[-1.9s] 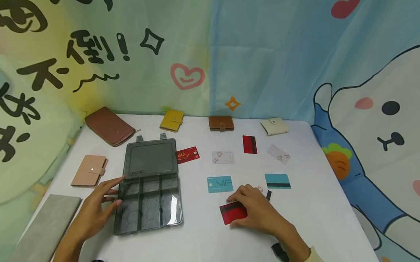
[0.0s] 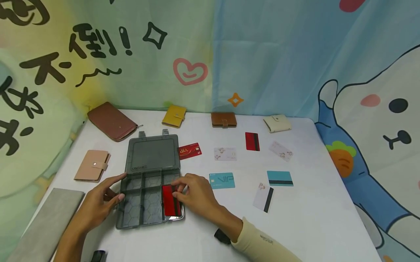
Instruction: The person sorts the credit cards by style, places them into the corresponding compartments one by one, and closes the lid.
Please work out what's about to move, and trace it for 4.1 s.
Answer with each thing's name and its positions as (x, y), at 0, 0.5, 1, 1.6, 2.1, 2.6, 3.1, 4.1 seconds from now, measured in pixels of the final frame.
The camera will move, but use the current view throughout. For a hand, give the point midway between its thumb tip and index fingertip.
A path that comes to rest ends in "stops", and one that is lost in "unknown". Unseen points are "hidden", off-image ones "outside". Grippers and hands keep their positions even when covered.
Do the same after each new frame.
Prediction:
white floral card: (281, 151) (281, 151) (281, 151) (279, 150) (278, 149) (277, 154) (251, 160) (167, 193)
right hand: (178, 187) (194, 176) (240, 154) (271, 144) (279, 146) (280, 145) (256, 149) (179, 180)

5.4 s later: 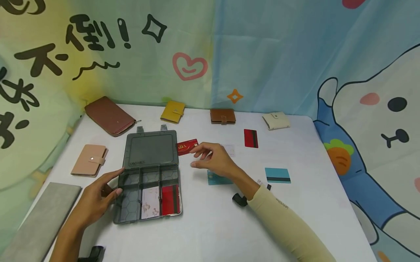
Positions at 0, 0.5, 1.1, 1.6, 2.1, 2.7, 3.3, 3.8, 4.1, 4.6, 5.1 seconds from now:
red card with black stripe: (251, 138) (251, 138) (251, 139) (251, 139) (228, 151) (183, 185) (170, 201) (171, 204) stops
right hand: (197, 157) (227, 141) (251, 132) (255, 135) (234, 141) (191, 171) (178, 184) (199, 179) (219, 176) (251, 174) (273, 172)

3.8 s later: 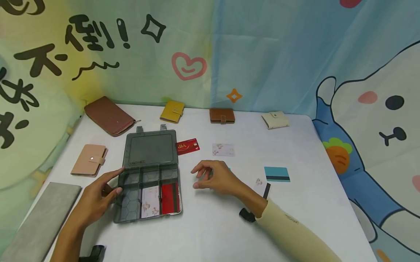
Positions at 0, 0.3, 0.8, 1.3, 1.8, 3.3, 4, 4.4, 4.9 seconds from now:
blue card with black stripe: (277, 174) (277, 174) (277, 174) (275, 173) (270, 175) (160, 191) (133, 202) (129, 203) (129, 203)
right hand: (199, 178) (218, 175) (251, 173) (272, 171) (273, 166) (170, 178) (141, 189) (149, 188) (196, 183)

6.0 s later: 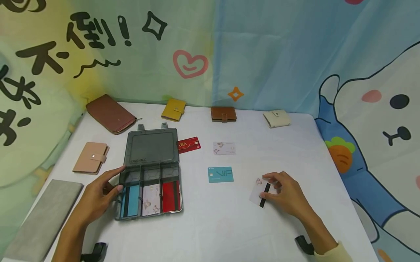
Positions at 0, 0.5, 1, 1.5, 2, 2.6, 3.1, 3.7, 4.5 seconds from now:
white floral card with black stripe: (260, 192) (259, 192) (249, 191) (207, 199) (170, 200) (152, 199) stops
blue VIP card: (220, 175) (220, 175) (220, 175) (220, 175) (220, 175) (220, 175) (220, 175) (220, 175) (212, 181)
right hand: (265, 185) (265, 188) (255, 183) (215, 187) (176, 187) (159, 187) (181, 176) (218, 171) (216, 172)

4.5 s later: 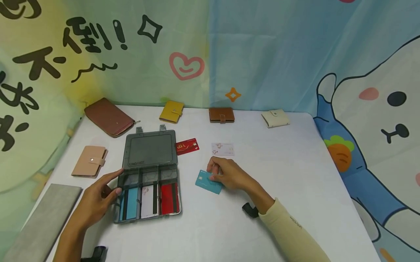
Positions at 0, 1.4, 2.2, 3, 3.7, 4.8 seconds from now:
blue VIP card: (209, 182) (133, 201) (129, 204) stops
red VIP card: (187, 146) (187, 146) (187, 146) (185, 147) (189, 150) (178, 172)
right hand: (214, 173) (142, 189) (156, 171) (184, 143) (192, 148) (188, 161)

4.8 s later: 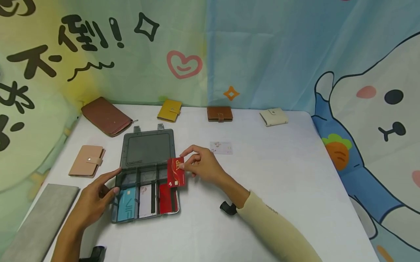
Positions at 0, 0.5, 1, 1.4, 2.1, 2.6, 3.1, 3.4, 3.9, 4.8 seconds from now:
red VIP card: (176, 172) (168, 198) stops
white floral card: (221, 148) (221, 148) (221, 148) (217, 148) (215, 153) (190, 177) (181, 179) (161, 190) (148, 200) (160, 195)
gray plastic compartment box with lid: (147, 173) (147, 173) (147, 173) (147, 173) (147, 173) (147, 173) (147, 173) (147, 173) (147, 173) (158, 166)
left hand: (128, 177) (128, 177) (128, 177) (128, 177) (128, 177) (128, 177) (128, 177) (128, 177) (129, 177) (140, 172)
right hand: (186, 160) (176, 185) (196, 163) (214, 150) (221, 150) (193, 166) (186, 168) (169, 179) (156, 184) (188, 138)

